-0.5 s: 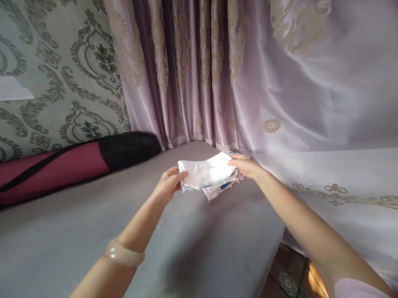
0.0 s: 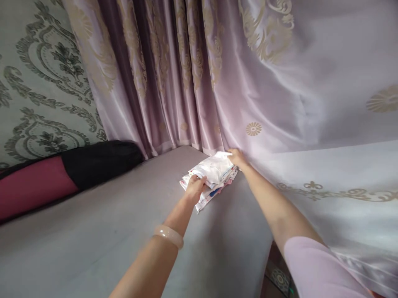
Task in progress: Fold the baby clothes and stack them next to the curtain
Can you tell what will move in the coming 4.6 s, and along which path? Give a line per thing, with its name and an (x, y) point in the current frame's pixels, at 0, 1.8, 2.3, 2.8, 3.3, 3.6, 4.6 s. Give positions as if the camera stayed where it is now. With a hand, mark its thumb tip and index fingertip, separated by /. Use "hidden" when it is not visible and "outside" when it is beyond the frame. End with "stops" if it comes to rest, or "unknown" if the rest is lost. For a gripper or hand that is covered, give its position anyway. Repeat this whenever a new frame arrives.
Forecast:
folded white baby garment with blue trim: (213, 169) hidden hidden hidden hidden hidden (149, 234)
left hand: (208, 175)/(203, 172) outside unknown

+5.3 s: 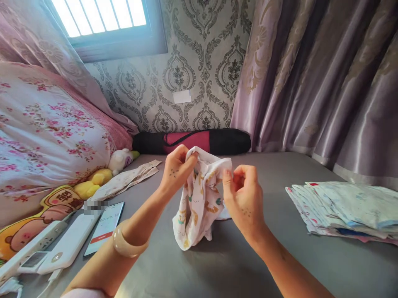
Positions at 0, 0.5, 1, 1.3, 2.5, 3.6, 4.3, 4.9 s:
white lion-print baby shirt: (199, 197) (205, 204) (246, 220) (259, 233) (211, 206) (223, 210) (213, 163) (219, 165)
left hand: (197, 153)/(188, 163) (197, 164)/(198, 181) (235, 204)/(241, 184) (236, 202)/(234, 200) (119, 227)/(109, 226) (202, 197)/(201, 199) (190, 126)/(189, 128) (189, 137)/(189, 140)
right hand: (222, 173)/(226, 176) (224, 173)/(220, 174) (279, 195)/(268, 199) (317, 193)/(295, 195) (233, 222)/(232, 216) (246, 207)/(243, 203) (248, 132)/(246, 133) (251, 140)/(246, 145)

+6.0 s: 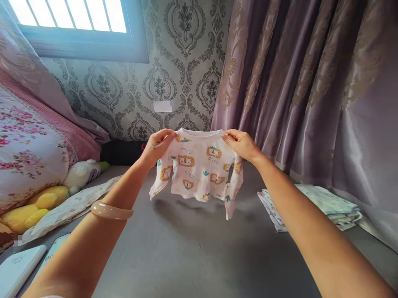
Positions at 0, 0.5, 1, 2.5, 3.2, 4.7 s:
white lion-print baby shirt: (199, 166) (192, 167) (195, 247) (190, 222) (191, 221) (186, 215)
left hand: (177, 135)/(178, 137) (150, 142)/(157, 131) (163, 183)/(162, 189) (178, 180)/(177, 182) (206, 188)/(210, 189) (220, 197)/(219, 191)
right hand: (221, 136)/(219, 136) (235, 147)/(237, 143) (217, 182)/(217, 186) (201, 182)/(201, 181) (233, 207)/(243, 215) (224, 185)/(222, 185)

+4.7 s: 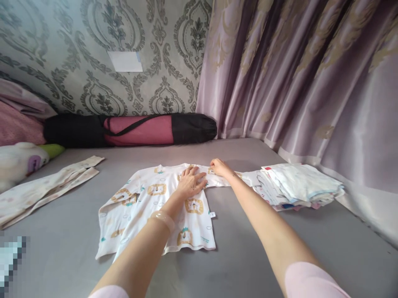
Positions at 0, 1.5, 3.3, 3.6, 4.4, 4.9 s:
left hand: (206, 182)/(205, 174) (200, 179)/(198, 168) (83, 187)/(81, 191) (71, 187)/(75, 182) (121, 218)/(111, 232) (134, 242)/(123, 249)
right hand: (212, 167)/(210, 167) (232, 176)/(231, 169) (143, 183)/(142, 171) (141, 184)/(142, 171) (190, 185)/(187, 191) (208, 233)/(216, 241)

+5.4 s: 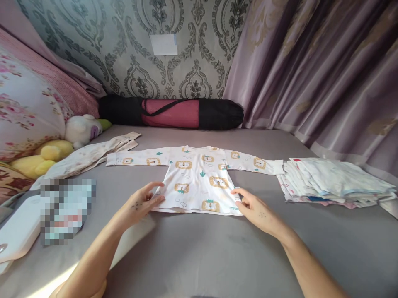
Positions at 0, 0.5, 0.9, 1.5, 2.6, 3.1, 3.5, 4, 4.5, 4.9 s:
left hand: (165, 196)/(164, 189) (162, 201)/(162, 199) (163, 168)/(158, 177) (166, 161)/(166, 162) (168, 163)/(172, 158) (170, 164)/(171, 162) (166, 167)/(169, 162) (192, 165)/(190, 157) (177, 185)/(179, 172) (162, 197)/(167, 182)
right hand: (238, 203)/(232, 197) (242, 207)/(238, 209) (237, 176)/(241, 183) (235, 165)/(234, 167) (230, 166)/(231, 162) (231, 169)/(226, 166) (234, 172)/(229, 168) (204, 161)/(207, 154) (214, 196)/(211, 181) (237, 226)/(224, 212)

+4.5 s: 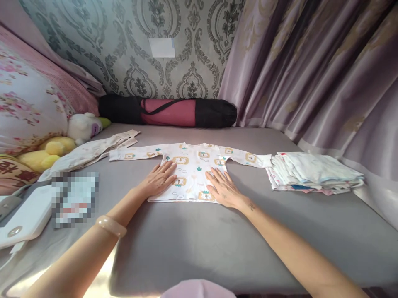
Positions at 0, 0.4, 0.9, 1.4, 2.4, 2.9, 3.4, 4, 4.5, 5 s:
left hand: (175, 176)/(177, 165) (161, 187)/(166, 174) (192, 170)/(192, 163) (187, 193)/(187, 178) (159, 201)/(166, 189) unknown
right hand: (209, 186)/(206, 173) (228, 208)/(217, 199) (194, 166)/(194, 159) (189, 196)/(188, 182) (229, 221)/(227, 206) (261, 163)/(258, 165) (266, 154)/(263, 153) (260, 127)/(262, 128) unknown

